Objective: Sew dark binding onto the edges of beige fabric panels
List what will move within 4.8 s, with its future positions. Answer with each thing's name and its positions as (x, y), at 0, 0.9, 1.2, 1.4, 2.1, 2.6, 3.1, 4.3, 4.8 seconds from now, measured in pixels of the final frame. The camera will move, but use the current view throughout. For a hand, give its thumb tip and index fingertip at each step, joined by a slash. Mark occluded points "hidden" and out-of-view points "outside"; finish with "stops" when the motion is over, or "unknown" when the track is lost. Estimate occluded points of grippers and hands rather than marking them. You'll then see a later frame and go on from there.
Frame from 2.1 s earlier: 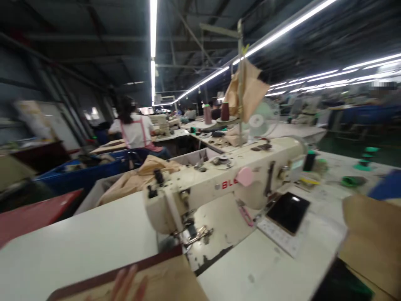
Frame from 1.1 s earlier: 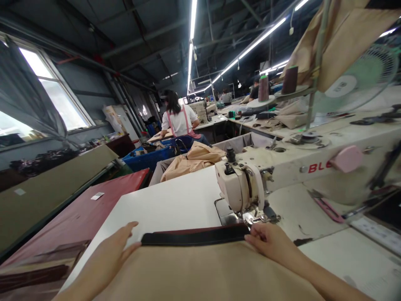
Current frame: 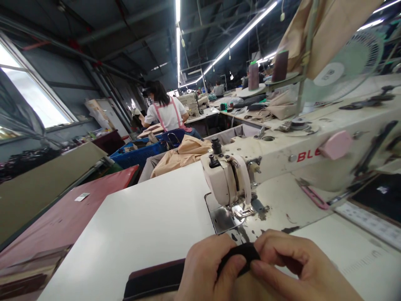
beige fabric panel with dark binding: (172, 288) (169, 295) (232, 287) (216, 285) (216, 275) (211, 274) (207, 273) (186, 280) (177, 284)
left hand: (239, 258)/(235, 271) (237, 259)/(230, 268) (236, 250)/(231, 259) (235, 235)/(232, 242) (226, 218)/(228, 219) (225, 216)/(227, 216) (201, 258)/(202, 229) outside (235, 250)/(232, 224)
right hand: (254, 264)/(273, 286) (248, 271)/(260, 280) (271, 264)/(255, 244) (267, 263)/(246, 256) (248, 230)/(236, 233) (246, 224)/(236, 231) (263, 251)/(247, 243) (286, 283)/(269, 274) unknown

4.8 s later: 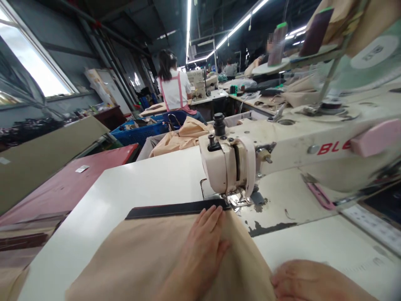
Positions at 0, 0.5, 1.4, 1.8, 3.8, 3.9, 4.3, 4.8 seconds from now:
beige fabric panel with dark binding: (166, 255) (160, 219) (160, 209) (178, 255) (203, 243) (202, 240) (194, 228) (191, 225)
left hand: (224, 237)/(225, 212) (214, 204)/(219, 195) (198, 180)/(200, 173) (216, 281)/(222, 241) (210, 197)/(214, 190) (200, 230)/(201, 205) (197, 272)/(207, 247) (225, 293)/(242, 283)

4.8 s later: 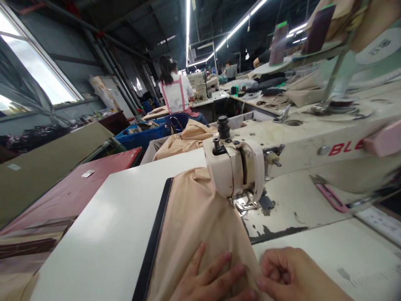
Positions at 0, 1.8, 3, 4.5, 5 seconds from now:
beige fabric panel with dark binding: (197, 230) (178, 255) (178, 240) (178, 247) (176, 235)
left hand: outside/(254, 294) (218, 274)/(232, 241) (231, 217)/(230, 223) (233, 278)/(242, 253) unknown

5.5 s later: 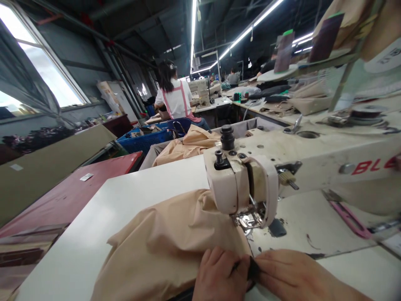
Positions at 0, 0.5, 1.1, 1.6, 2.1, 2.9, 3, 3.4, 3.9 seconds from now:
beige fabric panel with dark binding: (169, 242) (167, 225) (169, 219) (168, 218) (170, 217) (168, 219) stops
left hand: (245, 262)/(247, 264) (237, 238)/(240, 232) (234, 232)/(243, 229) (239, 241)/(244, 234) (238, 239)/(244, 242) (241, 242)/(245, 240) (241, 242)/(245, 241) stops

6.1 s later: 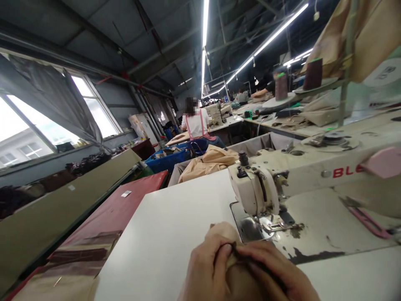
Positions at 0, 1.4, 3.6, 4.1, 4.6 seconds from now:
beige fabric panel with dark binding: (238, 272) outside (208, 297) outside (193, 280)
left hand: (231, 251)/(239, 254) (203, 274)/(213, 269) outside/(214, 297) (169, 288)/outside (257, 259)/(256, 267)
right hand: (258, 264)/(243, 250) outside/(215, 243) unknown

